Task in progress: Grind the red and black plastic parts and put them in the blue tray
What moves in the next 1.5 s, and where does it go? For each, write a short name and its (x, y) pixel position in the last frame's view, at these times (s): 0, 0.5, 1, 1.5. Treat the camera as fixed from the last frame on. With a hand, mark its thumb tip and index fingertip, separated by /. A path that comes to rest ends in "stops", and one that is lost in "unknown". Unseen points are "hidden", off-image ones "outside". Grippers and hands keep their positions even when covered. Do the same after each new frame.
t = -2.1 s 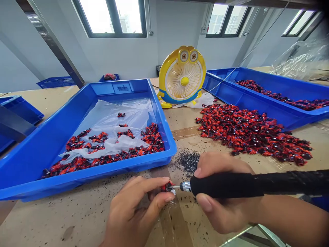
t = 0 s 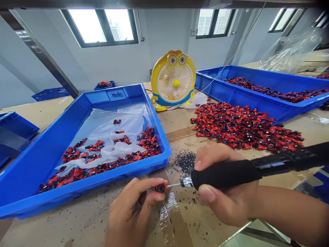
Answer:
black handheld rotary grinder: (226, 174) (223, 177) (217, 185) (215, 195)
right hand: (196, 189)/(200, 173) (197, 190)/(198, 177) (189, 194)/(188, 181) (192, 196)/(188, 190)

